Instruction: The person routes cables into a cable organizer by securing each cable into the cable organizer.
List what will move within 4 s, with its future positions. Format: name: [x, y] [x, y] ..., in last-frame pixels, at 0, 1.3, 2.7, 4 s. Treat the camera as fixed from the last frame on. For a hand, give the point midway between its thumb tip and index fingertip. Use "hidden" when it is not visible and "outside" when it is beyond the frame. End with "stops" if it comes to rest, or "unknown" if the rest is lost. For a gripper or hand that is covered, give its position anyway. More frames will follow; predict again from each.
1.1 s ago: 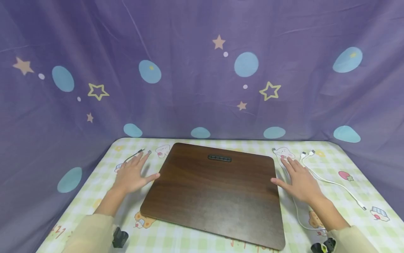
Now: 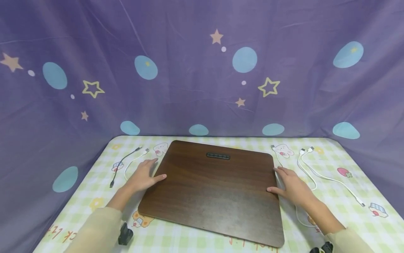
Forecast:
left hand: [157, 166] [157, 170] [151, 174] [150, 178]
right hand: [266, 178] [268, 188] [267, 182] [264, 175]

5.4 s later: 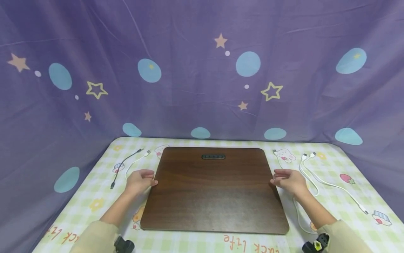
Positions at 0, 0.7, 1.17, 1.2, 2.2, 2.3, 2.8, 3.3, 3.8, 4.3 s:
left hand: [150, 178] [156, 172] [161, 168] [162, 168] [184, 167] [187, 167] [198, 169] [208, 170] [216, 173] [221, 174]
right hand: [268, 177] [267, 171] [268, 168] [268, 167] [280, 161] [279, 161] [277, 158] [274, 158] stops

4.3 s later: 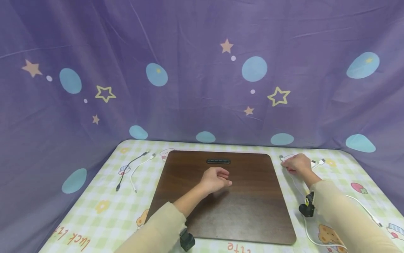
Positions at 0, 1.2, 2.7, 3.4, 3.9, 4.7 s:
short white USB cable: [292, 178] [302, 178] [282, 178] [282, 170] [287, 178] [274, 181]
left hand: [226, 179] [237, 174] [252, 177] [268, 183] [269, 187] [260, 191]
right hand: [279, 166] [285, 166] [267, 161] [259, 156] [258, 155] [254, 156]

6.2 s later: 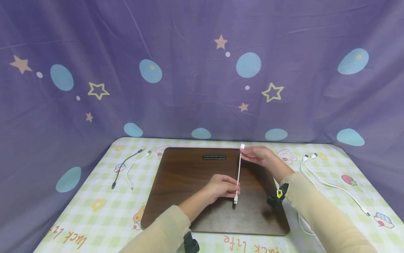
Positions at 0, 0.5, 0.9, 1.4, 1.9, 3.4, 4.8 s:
short white USB cable: [239, 173] [235, 172] [231, 171] [227, 171] stops
left hand: [235, 186] [232, 187] [228, 187] [224, 186] [220, 184] stops
right hand: [237, 151] [233, 150] [229, 150] [224, 150] [222, 149] [217, 151] [225, 150]

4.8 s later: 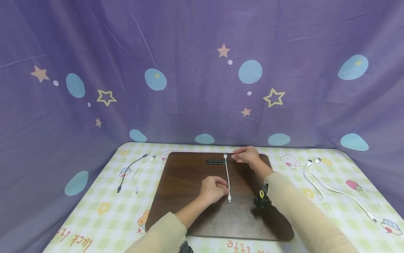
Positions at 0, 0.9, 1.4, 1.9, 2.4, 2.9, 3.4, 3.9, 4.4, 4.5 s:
long white USB cable: [318, 202] [318, 202] [318, 202] [318, 202] [318, 202] [298, 208] [297, 208] stops
left hand: [224, 189] [224, 185] [227, 184] [232, 184] [236, 184] [240, 185] [245, 186] [252, 188] [258, 187] [259, 187]
right hand: [228, 155] [254, 155] [270, 156] [286, 157] [296, 160] [301, 164] [299, 165] [285, 165] [282, 168] [283, 168]

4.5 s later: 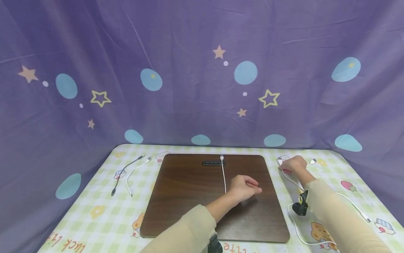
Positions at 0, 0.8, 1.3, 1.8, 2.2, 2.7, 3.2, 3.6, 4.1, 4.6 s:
long white USB cable: [290, 214] [289, 215] [285, 215] [284, 215] [283, 215] [276, 220] [266, 221] [255, 222] [241, 224] [231, 221]
left hand: [255, 189] [265, 187] [272, 185] [281, 189] [288, 196] [281, 207] [267, 209] [255, 207] [241, 210] [230, 206]
right hand: [278, 169] [276, 163] [274, 159] [271, 156] [270, 154] [269, 151] [266, 151] [252, 151] [237, 153] [227, 151]

